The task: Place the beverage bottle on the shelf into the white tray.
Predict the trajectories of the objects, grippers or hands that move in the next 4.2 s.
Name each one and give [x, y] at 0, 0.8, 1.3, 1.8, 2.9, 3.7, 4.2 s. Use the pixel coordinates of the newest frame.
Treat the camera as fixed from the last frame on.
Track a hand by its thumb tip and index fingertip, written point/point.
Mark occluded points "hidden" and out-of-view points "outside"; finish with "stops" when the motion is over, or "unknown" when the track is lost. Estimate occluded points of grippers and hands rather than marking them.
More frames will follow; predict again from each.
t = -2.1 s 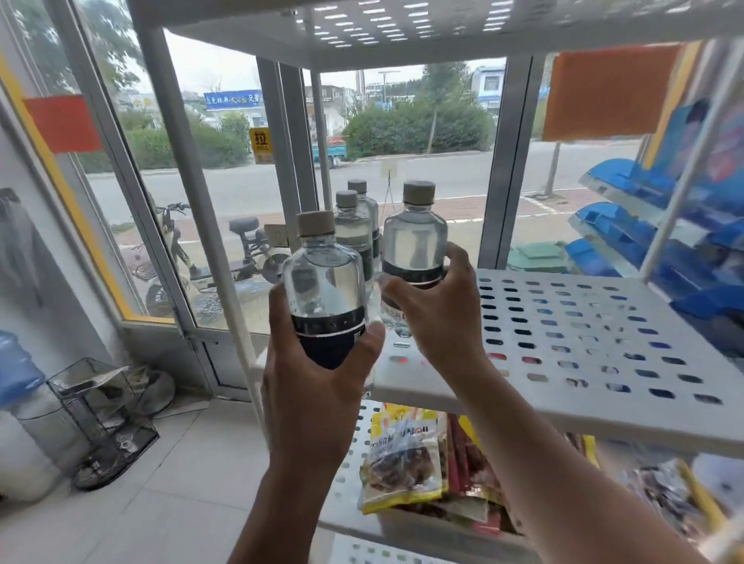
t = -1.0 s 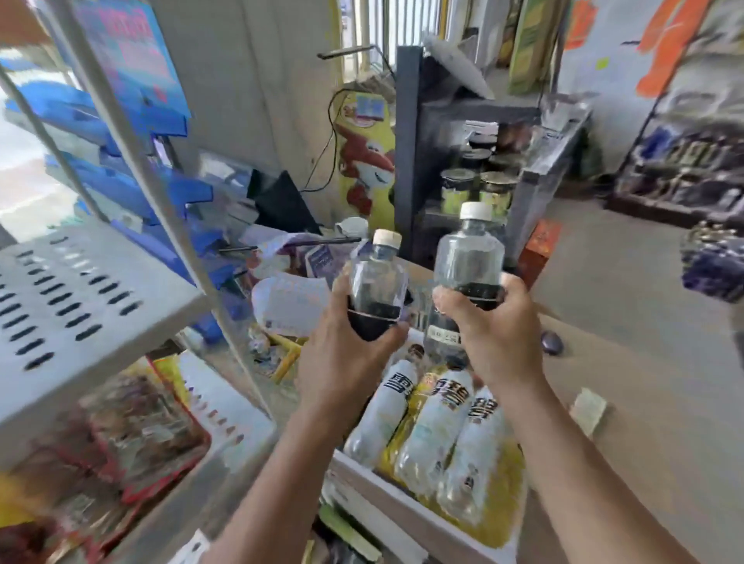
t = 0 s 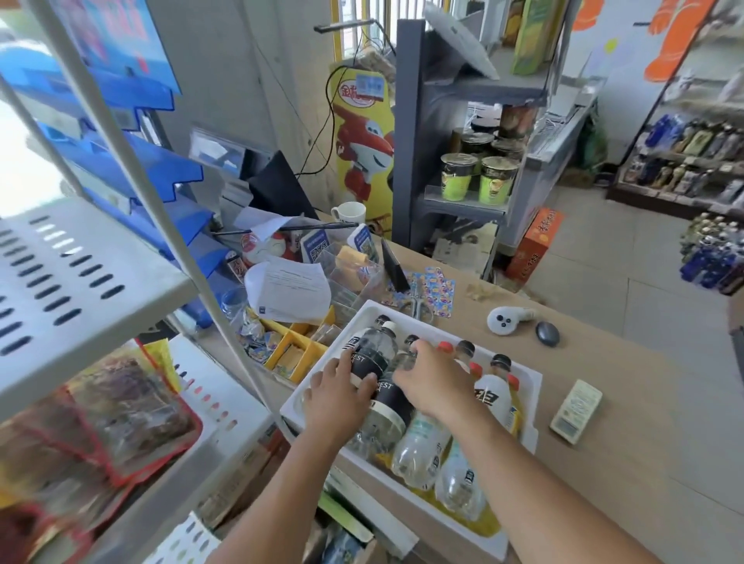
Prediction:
Forest Soda bottle with black label: [371, 358] hidden hidden hidden hidden [353, 444] hidden
Forest Soda bottle with black label: outside outside outside outside hidden [257, 279] [379, 359]
Forest Soda bottle with black label: outside outside outside outside outside [433, 269] [475, 357]
left hand: [371, 371]/[349, 349] [52, 383]/[4, 346] outside outside unknown
right hand: [400, 367]/[414, 356] [108, 349]/[101, 281] outside outside outside [388, 277]/[412, 273] [446, 321]/[471, 331]

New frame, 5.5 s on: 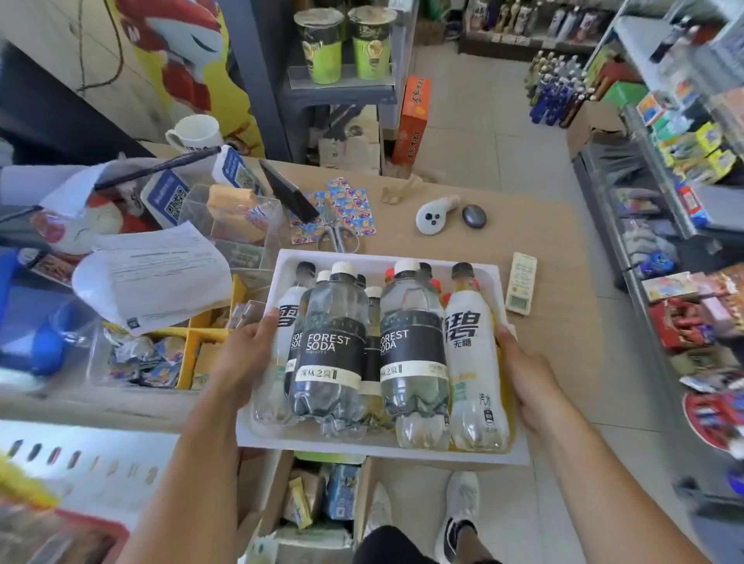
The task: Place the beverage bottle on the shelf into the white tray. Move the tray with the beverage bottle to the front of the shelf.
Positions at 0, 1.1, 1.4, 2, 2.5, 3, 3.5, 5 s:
Forest Soda bottle with black label: [301, 349] [561, 363] [639, 308] outside [681, 104] [629, 25] outside outside
Forest Soda bottle with black label: [373, 358] [644, 405] outside outside outside [675, 26] outside outside
Forest Soda bottle with black label: [332, 347] [592, 367] outside outside [704, 103] [645, 24] outside outside
Forest Soda bottle with black label: [412, 340] [708, 390] outside outside outside [694, 12] outside outside
white plastic tray: [384, 363] [704, 428] outside outside outside [683, 25] outside outside
white-label Sprite bottle: [282, 347] [542, 370] [722, 381] outside [689, 96] [637, 17] outside outside
white-label Sprite bottle: [474, 358] outside outside outside outside outside outside outside
left hand: [276, 306]/[287, 342] [542, 318]/[516, 358] [701, 325]/[671, 364] outside/[723, 225] [677, 73]/[660, 108] [623, 3]/[623, 26] outside outside
right hand: [497, 322]/[490, 351] outside outside outside outside [735, 1]/[722, 22] outside outside

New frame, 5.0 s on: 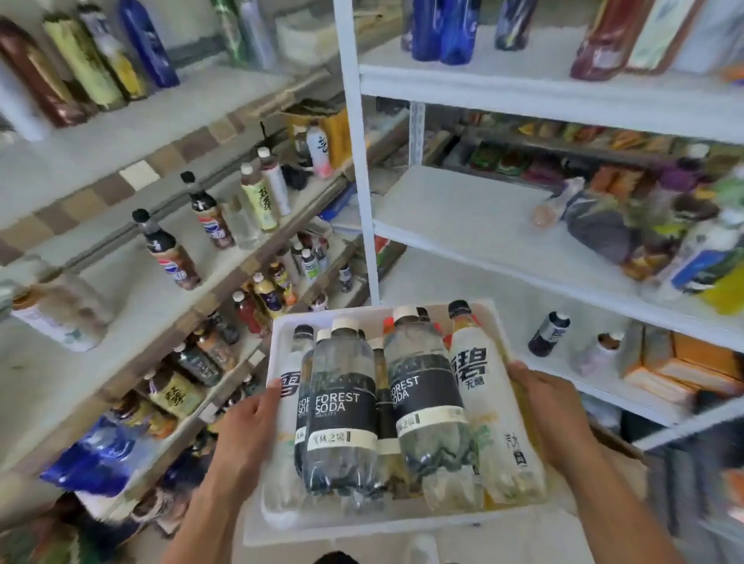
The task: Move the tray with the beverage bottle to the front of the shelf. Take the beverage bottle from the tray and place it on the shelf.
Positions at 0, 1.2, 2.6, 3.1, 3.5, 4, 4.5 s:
Forest Soda bottle with black label: [306, 407] [412, 199] [416, 178] [416, 178] [416, 178] [416, 178] hidden
Forest Soda bottle with black label: [385, 413] [449, 210] [448, 192] stops
Forest Soda bottle with black label: [343, 409] [435, 190] [429, 164] [433, 157] [406, 159] [280, 178] outside
Forest Soda bottle with black label: [425, 395] [485, 204] [474, 174] [472, 170] [450, 168] [343, 174] [20, 159]
white plastic tray: [395, 424] [463, 254] [463, 223] [468, 220] stops
white-label Sprite bottle: [288, 419] [395, 169] [383, 134] stops
white-label Sprite bottle: [492, 405] [528, 250] [534, 208] stops
left hand: [273, 377]/[284, 420] [401, 171]/[400, 187] [402, 152]/[402, 163] [454, 156]/[437, 169] [419, 160]/[406, 164] [298, 173]/[278, 166] outside
right hand: [511, 360]/[500, 380] [539, 212]/[532, 230] [529, 183]/[539, 185] [452, 153]/[493, 162] [439, 148]/[464, 153] [337, 157]/[354, 156] [8, 157]/[30, 158]

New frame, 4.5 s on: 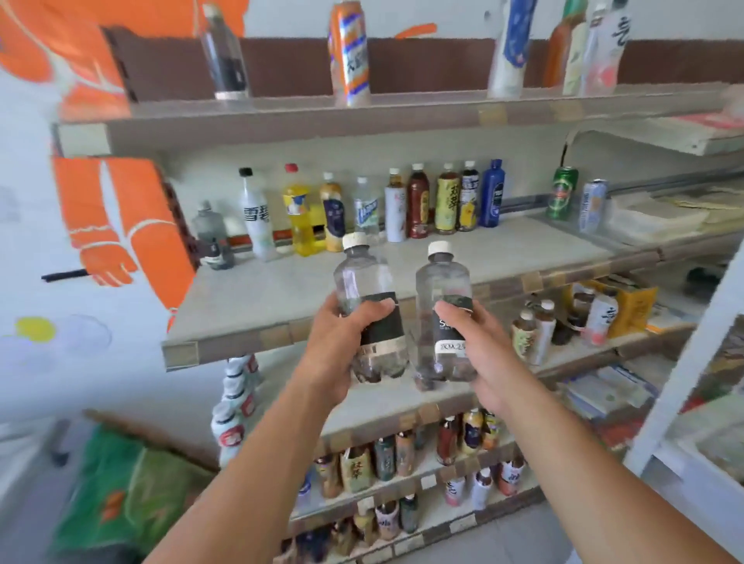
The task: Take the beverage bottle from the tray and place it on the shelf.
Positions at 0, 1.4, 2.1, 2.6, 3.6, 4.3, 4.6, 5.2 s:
Forest Soda bottle with black label: hidden hidden hidden hidden outside outside outside [706, 411]
Forest Soda bottle with black label: [370, 310] [192, 226] stops
Forest Soda bottle with black label: [445, 316] [205, 261] [201, 258] [197, 247] stops
left hand: [391, 307]/[376, 298] [169, 228]/[182, 230] [160, 236]/[182, 240] [297, 249]/[298, 230] outside outside outside [701, 392]/[738, 431]
right hand: [433, 307]/[437, 305] [189, 271]/[206, 241] [191, 272]/[218, 240] [344, 257]/[351, 236] outside outside outside outside

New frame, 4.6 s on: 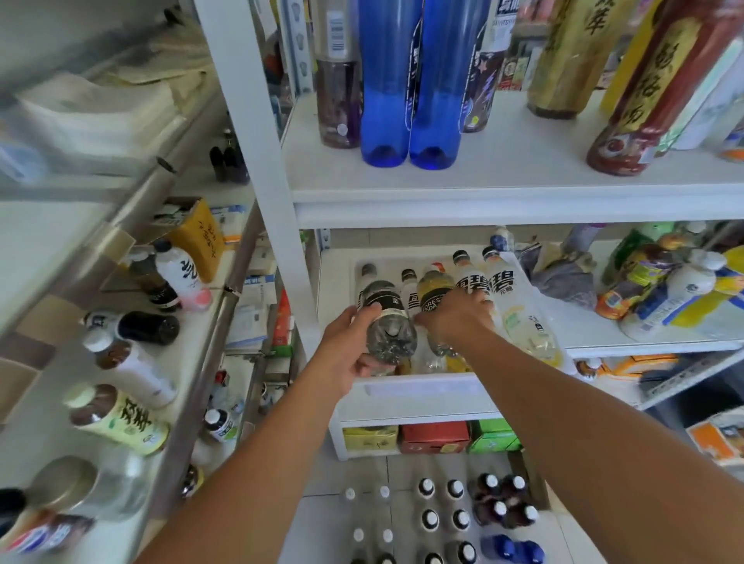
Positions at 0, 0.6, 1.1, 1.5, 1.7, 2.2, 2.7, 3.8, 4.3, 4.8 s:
Forest Soda bottle with black label: [386, 320] [364, 358] [339, 494] outside hidden hidden hidden hidden hidden hidden
Forest Soda bottle with black label: [438, 305] [431, 313] [427, 389] outside hidden hidden hidden hidden hidden hidden
left hand: [381, 307]/[376, 319] [355, 354]/[394, 355] [374, 509]/[352, 450] outside unknown
right hand: [416, 318]/[461, 297] [411, 334]/[447, 297] [406, 426]/[443, 364] outside/[220, 481] unknown

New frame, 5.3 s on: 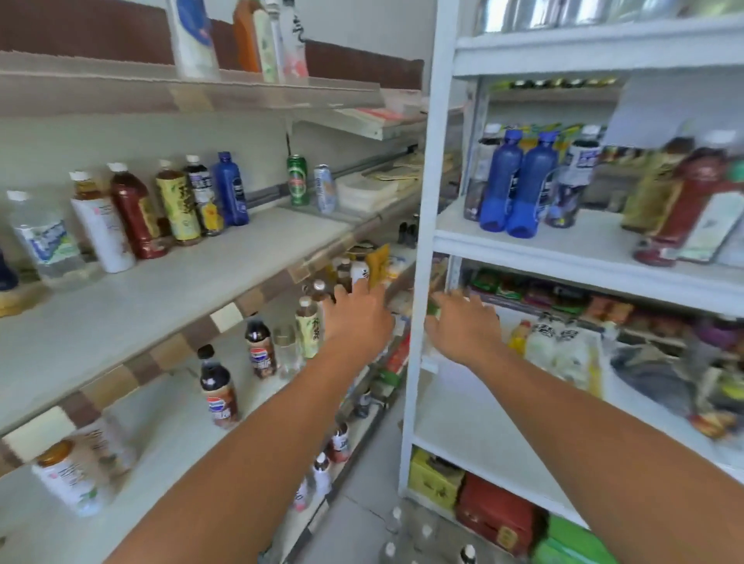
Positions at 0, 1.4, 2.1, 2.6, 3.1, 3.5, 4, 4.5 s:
white-label Sprite bottle: hidden [478, 326] [481, 323] [492, 346] [396, 367] [245, 332] outside outside
white-label Sprite bottle: [574, 355] [571, 342] [576, 357] [544, 353] [452, 354] [312, 314] [70, 286] outside
left hand: [385, 312]/[377, 288] [483, 337]/[464, 320] [486, 313]/[475, 316] [496, 355]/[495, 352] [405, 377]/[395, 364] [267, 338]/[242, 317] outside outside
right hand: [428, 314]/[435, 297] [560, 355]/[579, 350] [562, 339]/[591, 358] [540, 335]/[546, 345] [431, 355]/[441, 341] [293, 323]/[302, 304] [74, 308]/[85, 290] outside

